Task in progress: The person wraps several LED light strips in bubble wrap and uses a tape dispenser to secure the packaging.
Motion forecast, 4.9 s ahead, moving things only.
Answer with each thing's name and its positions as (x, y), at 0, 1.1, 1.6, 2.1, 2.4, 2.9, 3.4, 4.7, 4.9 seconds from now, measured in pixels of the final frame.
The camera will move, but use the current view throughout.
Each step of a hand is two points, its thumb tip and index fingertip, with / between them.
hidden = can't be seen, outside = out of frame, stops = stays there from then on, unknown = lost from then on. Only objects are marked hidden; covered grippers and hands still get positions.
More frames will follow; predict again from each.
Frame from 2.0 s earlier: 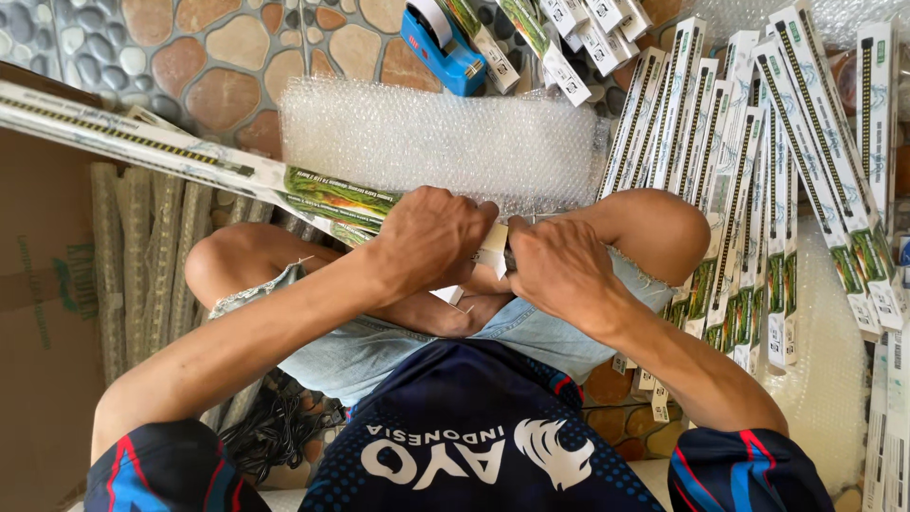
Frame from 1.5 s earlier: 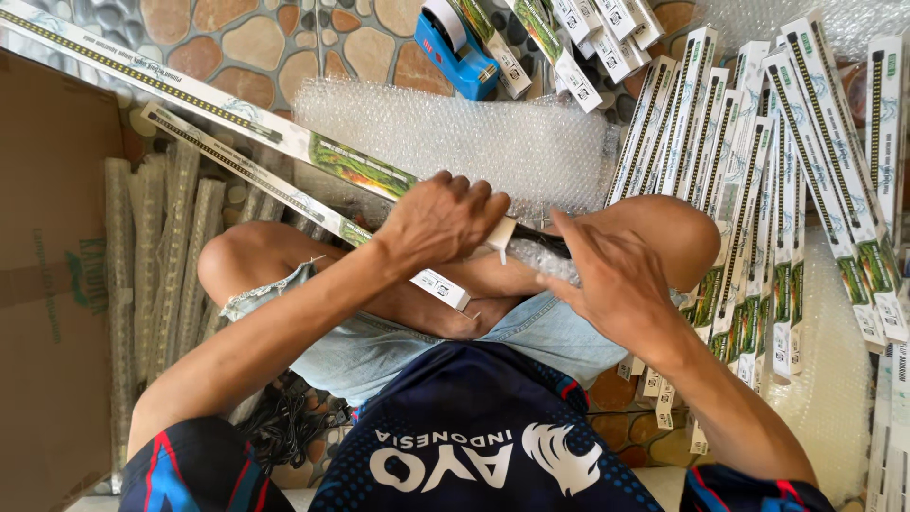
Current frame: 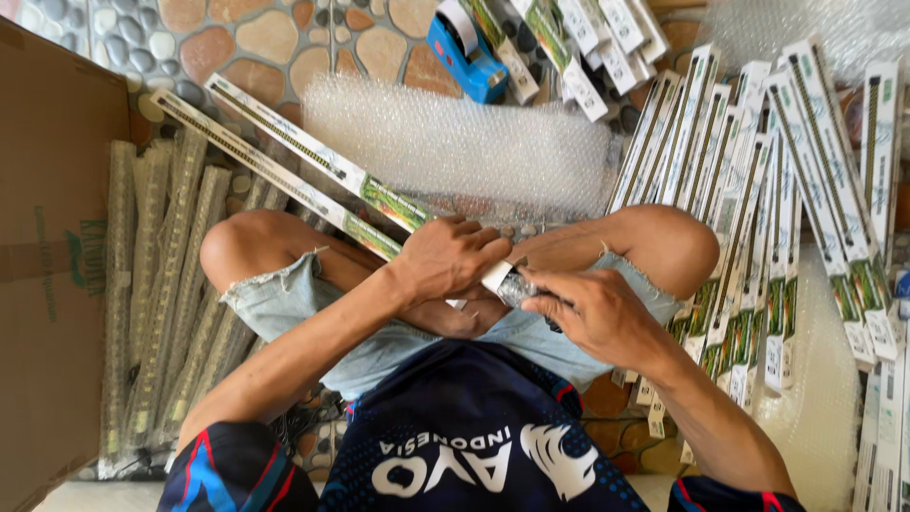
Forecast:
long white and green LED light box: (355, 182) (345, 193) (350, 188) (349, 177) (344, 181) (331, 182) (341, 183) (488, 30) (488, 30)
long white and green LED light box: (299, 191) (299, 191) (299, 191) (299, 191) (299, 191) (299, 191) (299, 191) (319, 191) (318, 176)
left hand: (496, 264)/(493, 264) (497, 266)/(492, 267) (503, 268)/(499, 269) (519, 312)/(495, 269) (510, 305)/(492, 275) (494, 371)/(477, 291) (514, 340)/(490, 303) (443, 271)/(447, 267) (439, 255)/(437, 247)
right hand: (524, 308)/(519, 286) (520, 308)/(521, 299) (523, 279)/(530, 317) (511, 330)/(517, 284) (517, 317)/(523, 288) (503, 318)/(502, 318) (503, 320)/(521, 298) (586, 219)/(575, 199) (746, 214)/(751, 202)

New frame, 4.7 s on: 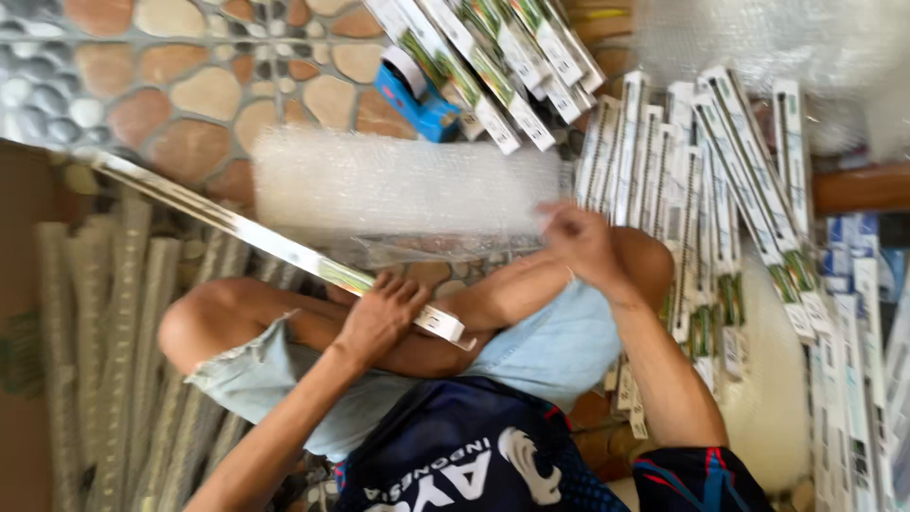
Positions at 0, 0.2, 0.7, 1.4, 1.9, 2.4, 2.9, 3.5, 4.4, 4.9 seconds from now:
long white and green LED light box: (284, 249) (281, 235) (299, 227) (353, 281) (343, 281) (343, 281) (358, 255) (293, 202) (231, 143) (254, 196)
bubble-wrapped LED light with black cord: hidden hidden hidden (133, 386) (111, 361) (98, 379) (597, 209) (511, 206) (567, 255) (612, 286)
left hand: (419, 310)/(423, 305) (414, 296)/(412, 289) (436, 284)/(435, 236) (163, 349)/(135, 341) (127, 363)/(104, 378) outside/(25, 252) (504, 325)/(526, 312) (440, 216)/(473, 219) (404, 116)/(431, 87) (418, 232)/(465, 215)
right hand: (553, 246)/(541, 227) (695, 228)/(699, 216) (700, 302)/(697, 294) (502, 345)/(501, 324) (364, 450)/(309, 442) outside/(301, 472) (606, 394)/(606, 371) (638, 386)/(619, 376) (680, 380)/(655, 383) (768, 339)/(762, 334)

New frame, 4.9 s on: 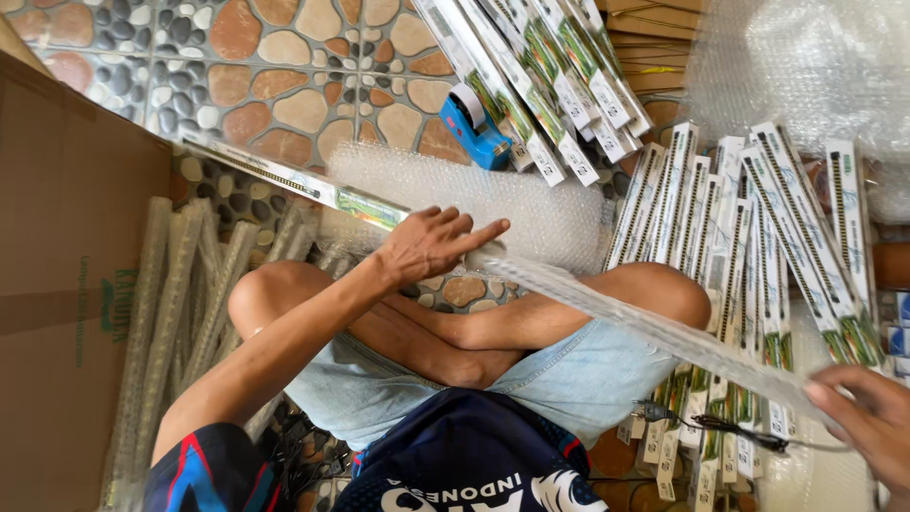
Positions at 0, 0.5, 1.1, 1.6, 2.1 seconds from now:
long white and green LED light box: (330, 195) (362, 204) (330, 179) (286, 232) (279, 225)
bubble-wrapped LED light with black cord: (647, 324) (557, 280) (565, 308) (545, 295) (540, 292)
left hand: (463, 243)/(506, 230) (526, 300)/(538, 267) (513, 309)/(525, 286) (509, 319)/(519, 280) (493, 314)/(530, 251)
right hand: (812, 394)/(806, 390) (605, 372)/(617, 343) (673, 317)/(670, 300) (544, 309)/(556, 276) (569, 297)/(558, 292)

